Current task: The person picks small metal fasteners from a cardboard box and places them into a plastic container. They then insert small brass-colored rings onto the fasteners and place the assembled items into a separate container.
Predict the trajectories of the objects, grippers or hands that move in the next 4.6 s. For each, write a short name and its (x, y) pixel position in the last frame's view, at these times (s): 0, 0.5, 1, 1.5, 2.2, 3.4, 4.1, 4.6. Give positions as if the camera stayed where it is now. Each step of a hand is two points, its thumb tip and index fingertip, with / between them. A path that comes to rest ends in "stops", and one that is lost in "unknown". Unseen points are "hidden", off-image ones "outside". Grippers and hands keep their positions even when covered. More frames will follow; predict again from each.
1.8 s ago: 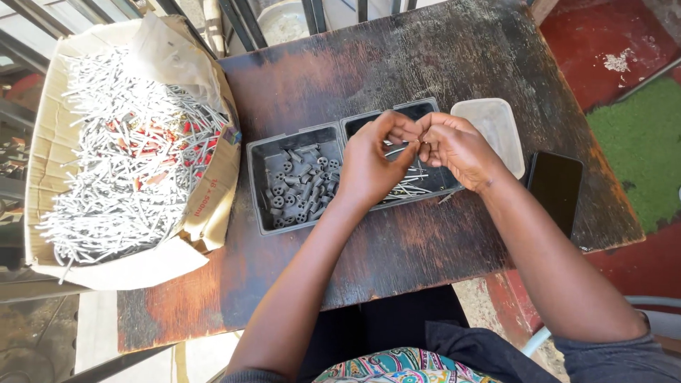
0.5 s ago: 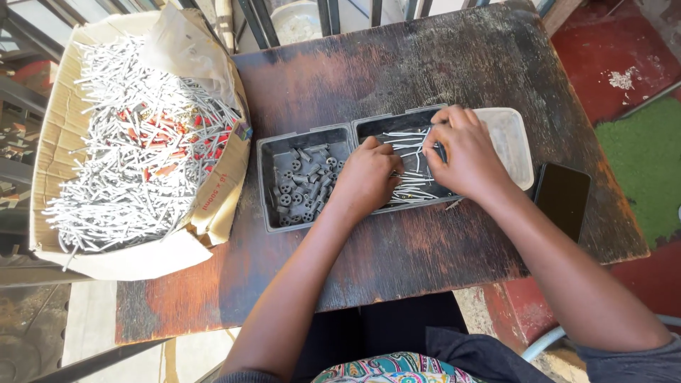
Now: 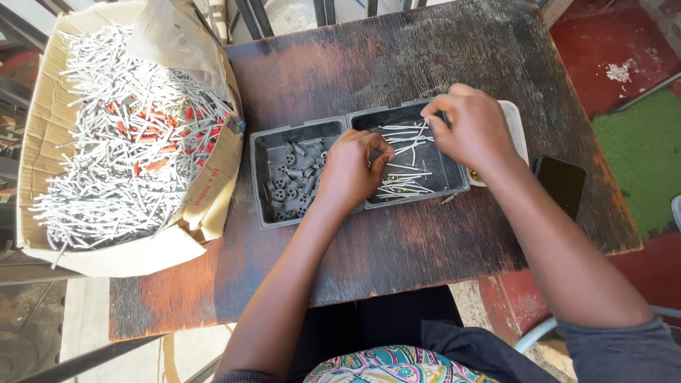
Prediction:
small brass rings: hidden hidden hidden hidden hidden hidden (401, 169) (419, 161)
left hand: (388, 158)/(387, 157) (379, 151)/(382, 151) (382, 146)/(381, 148) (382, 144)/(381, 147) (378, 143)/(378, 146) (381, 178)/(384, 179) (380, 176)/(382, 174) (387, 176)/(388, 173)
right hand: (432, 122)/(431, 122) (411, 129)/(416, 137) (411, 129)/(409, 130) (405, 130)/(403, 134) (410, 133)/(413, 134) (408, 179)/(407, 181) (401, 176)/(402, 175) (409, 168)/(401, 170)

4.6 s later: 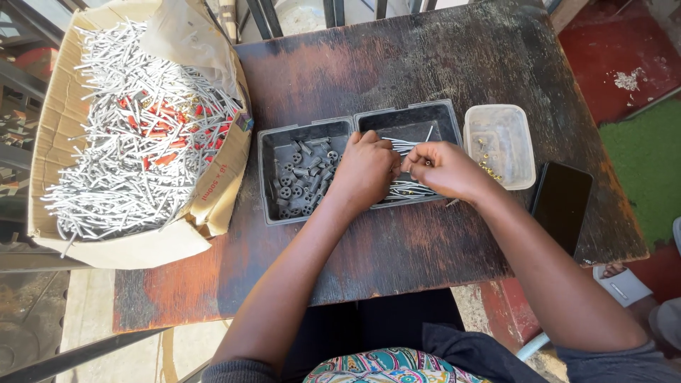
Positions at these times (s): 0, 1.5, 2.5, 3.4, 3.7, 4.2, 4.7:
small brass rings: (426, 162) (430, 146) hidden (521, 135) hidden hidden hidden
left hand: (393, 177)/(394, 174) (399, 163)/(401, 161) (407, 139)/(410, 134) (454, 153)/(459, 137) (401, 181)/(406, 174) (388, 181)/(397, 178) (389, 184)/(391, 185)
right hand: (415, 169)/(407, 170) (437, 141)/(425, 137) (402, 163)/(403, 160) (504, 138)/(497, 136) (471, 153)/(467, 149) (433, 184)/(437, 183) (416, 183)/(409, 181)

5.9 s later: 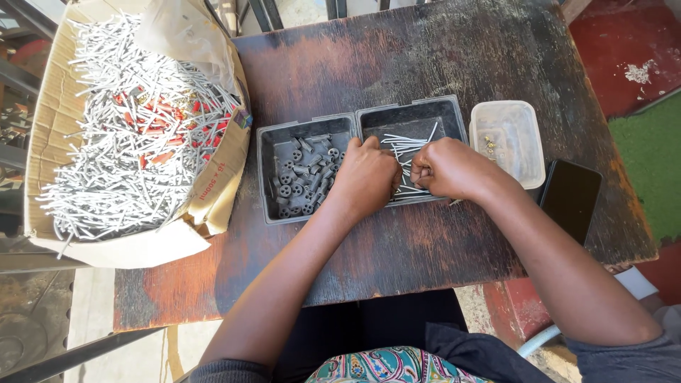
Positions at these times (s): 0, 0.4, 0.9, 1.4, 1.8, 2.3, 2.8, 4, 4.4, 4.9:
small brass rings: hidden hidden (413, 171) (411, 154) (399, 168) (439, 152) (466, 142) hidden hidden hidden
left hand: (392, 179)/(393, 183) (396, 174)/(391, 167) (357, 132)/(358, 122) (379, 175)/(380, 175) (376, 165)/(375, 160) (378, 164)/(380, 161) (398, 162)/(394, 162) (428, 150)/(436, 144) (415, 164)/(414, 158) (416, 163)/(411, 165)
right hand: (422, 184)/(425, 185) (413, 172)/(409, 177) (395, 194)/(394, 187) (398, 167)/(399, 168) (384, 186)/(387, 179) (418, 160)/(417, 158) (437, 154)/(436, 147) (497, 133)/(489, 137) (462, 158)/(460, 148) (439, 168)/(440, 164)

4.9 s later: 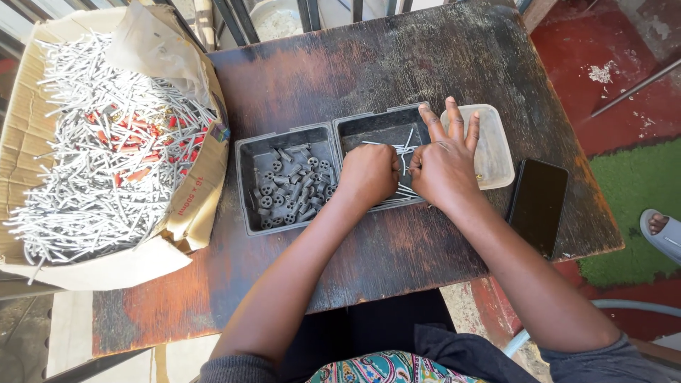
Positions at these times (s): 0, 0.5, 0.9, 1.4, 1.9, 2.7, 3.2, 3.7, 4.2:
left hand: (392, 168)/(388, 171) (392, 177)/(382, 175) (405, 151)/(403, 149) (472, 157)/(470, 152) (388, 183)/(390, 181) (375, 168)/(374, 168) (377, 175)/(378, 163) (374, 171)/(379, 165) (380, 180)/(376, 177)
right hand: (415, 172)/(415, 169) (412, 173)/(418, 158) (464, 152)/(472, 149) (493, 164)/(493, 152) (419, 180)/(424, 177) (415, 176)/(422, 171) (467, 152)/(467, 152) (406, 188)/(414, 191) (402, 195)/(414, 193)

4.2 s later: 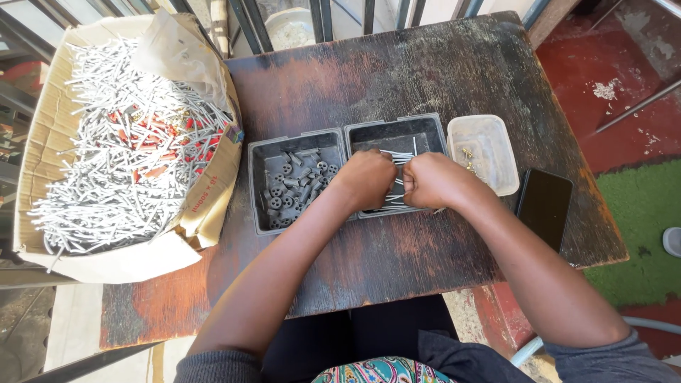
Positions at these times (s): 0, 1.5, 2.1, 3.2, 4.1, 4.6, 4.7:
left hand: (387, 185)/(384, 181) (375, 152)/(375, 146) (373, 153)/(373, 149) (373, 150)/(376, 142) (389, 155)/(394, 144) (479, 161)/(482, 162) (475, 172)/(478, 155)
right hand: (409, 200)/(421, 198) (410, 177)/(417, 179) (412, 181)/(421, 189) (415, 194)/(395, 180) (452, 158)/(454, 154) (496, 171)/(500, 171) (490, 177)/(487, 167)

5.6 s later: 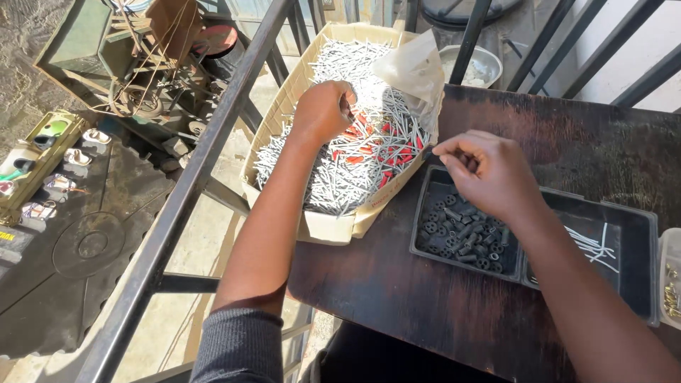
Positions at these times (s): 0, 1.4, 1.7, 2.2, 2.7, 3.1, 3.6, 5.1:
left hand: (348, 117)/(348, 109) (369, 129)/(352, 113) (355, 122)/(354, 115) (350, 121)/(348, 124) (349, 120)/(345, 126) (343, 110)/(346, 117) (351, 88)/(363, 95) (342, 86)/(352, 86)
right hand: (450, 160)/(437, 155) (381, 90)/(384, 87) (383, 120)/(361, 112) (373, 127)/(367, 117) (369, 127)/(369, 119) (371, 127)/(374, 121) (381, 94)/(372, 97) (366, 125)/(364, 122)

